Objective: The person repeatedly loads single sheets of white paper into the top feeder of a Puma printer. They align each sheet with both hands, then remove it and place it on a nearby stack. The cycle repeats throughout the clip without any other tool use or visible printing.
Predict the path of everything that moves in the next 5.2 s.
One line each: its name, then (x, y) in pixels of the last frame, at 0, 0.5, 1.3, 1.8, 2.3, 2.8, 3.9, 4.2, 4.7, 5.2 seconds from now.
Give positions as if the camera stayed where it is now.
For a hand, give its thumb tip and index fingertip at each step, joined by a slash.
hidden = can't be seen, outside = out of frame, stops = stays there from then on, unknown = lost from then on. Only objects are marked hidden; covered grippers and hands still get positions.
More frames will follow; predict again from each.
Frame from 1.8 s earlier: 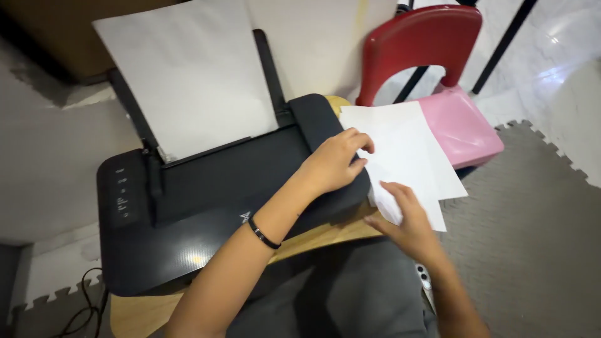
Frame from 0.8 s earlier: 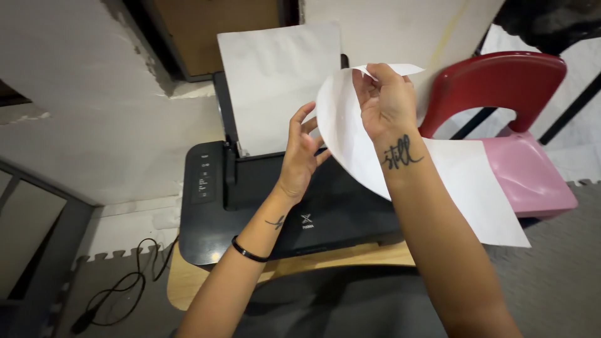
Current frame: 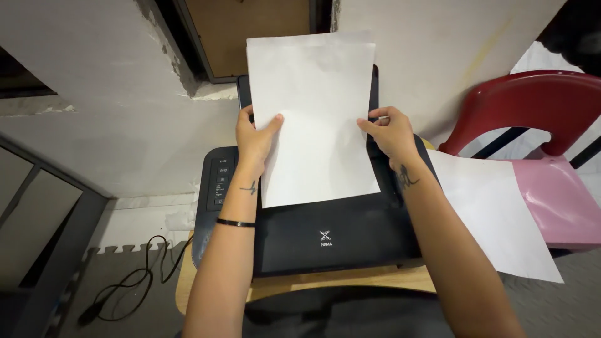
white paper sheet: (315, 120) (311, 116) (315, 81) (314, 84) stops
left hand: (280, 116)/(259, 106) (276, 109)/(258, 102) (268, 123)/(267, 105) (266, 137)/(262, 127) (263, 124)/(252, 113) (262, 117)/(252, 99) (263, 119)/(253, 107) (263, 118)/(257, 113) (264, 116)/(261, 115) (268, 118)/(260, 119)
right hand: (357, 121)/(373, 115) (355, 136)/(368, 134) (360, 110)/(363, 114) (362, 132)/(370, 120) (367, 130)/(375, 120) (363, 128)/(367, 128) (362, 126)/(377, 115) (363, 120)/(372, 102) (361, 115)/(371, 112) (363, 117)/(367, 115)

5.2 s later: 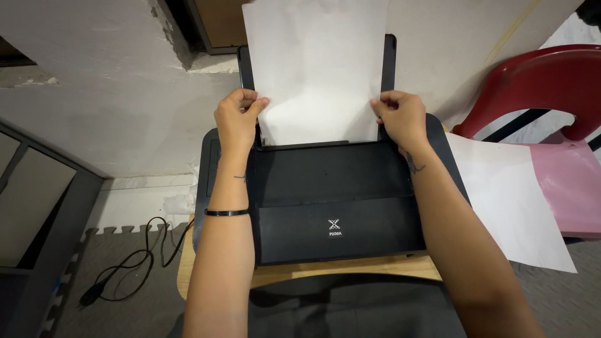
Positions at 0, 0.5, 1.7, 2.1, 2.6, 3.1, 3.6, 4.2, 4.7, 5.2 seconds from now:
white paper sheet: (503, 200) (503, 200) (503, 200) (503, 200) (503, 200) (527, 204) (531, 207) (570, 113) (336, 58) (329, 54)
left hand: (266, 98)/(257, 99) (266, 103)/(247, 80) (269, 122)/(259, 115) (269, 118)/(258, 105) (465, 182)/(469, 168) (503, 224)/(510, 223) (507, 227)/(519, 223) (467, 124)/(455, 117) (281, 86)/(259, 73) (276, 110)/(275, 86)
right hand: (372, 99)/(376, 97) (371, 116)/(378, 105) (372, 106)/(383, 107) (373, 111)/(384, 107) (507, 187)/(508, 176) (473, 254)/(481, 236) (491, 247)/(492, 234) outside (395, 96)/(415, 93) (383, 88)/(389, 88)

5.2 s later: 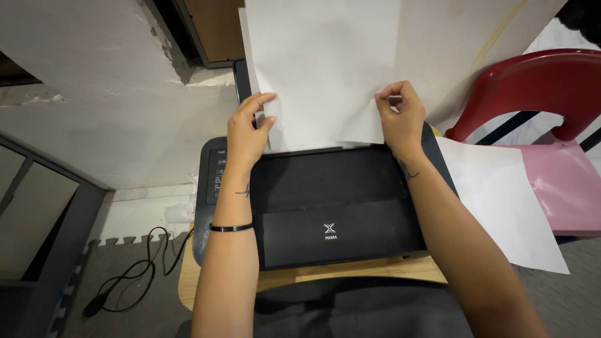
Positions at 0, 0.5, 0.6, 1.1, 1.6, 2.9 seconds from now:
white paper sheet: (324, 64) (315, 67) (313, 68) (311, 73) (313, 75) (325, 73)
left hand: (274, 118)/(273, 95) (267, 131)/(265, 111) (268, 136)/(266, 119) (261, 121)/(255, 116) (261, 115)/(247, 89) (409, 151)/(417, 135)
right hand: (378, 95)/(383, 95) (367, 109)/(369, 107) (365, 111)/(371, 110) (369, 115)/(381, 111) (360, 116)/(394, 83) (484, 160)/(484, 148)

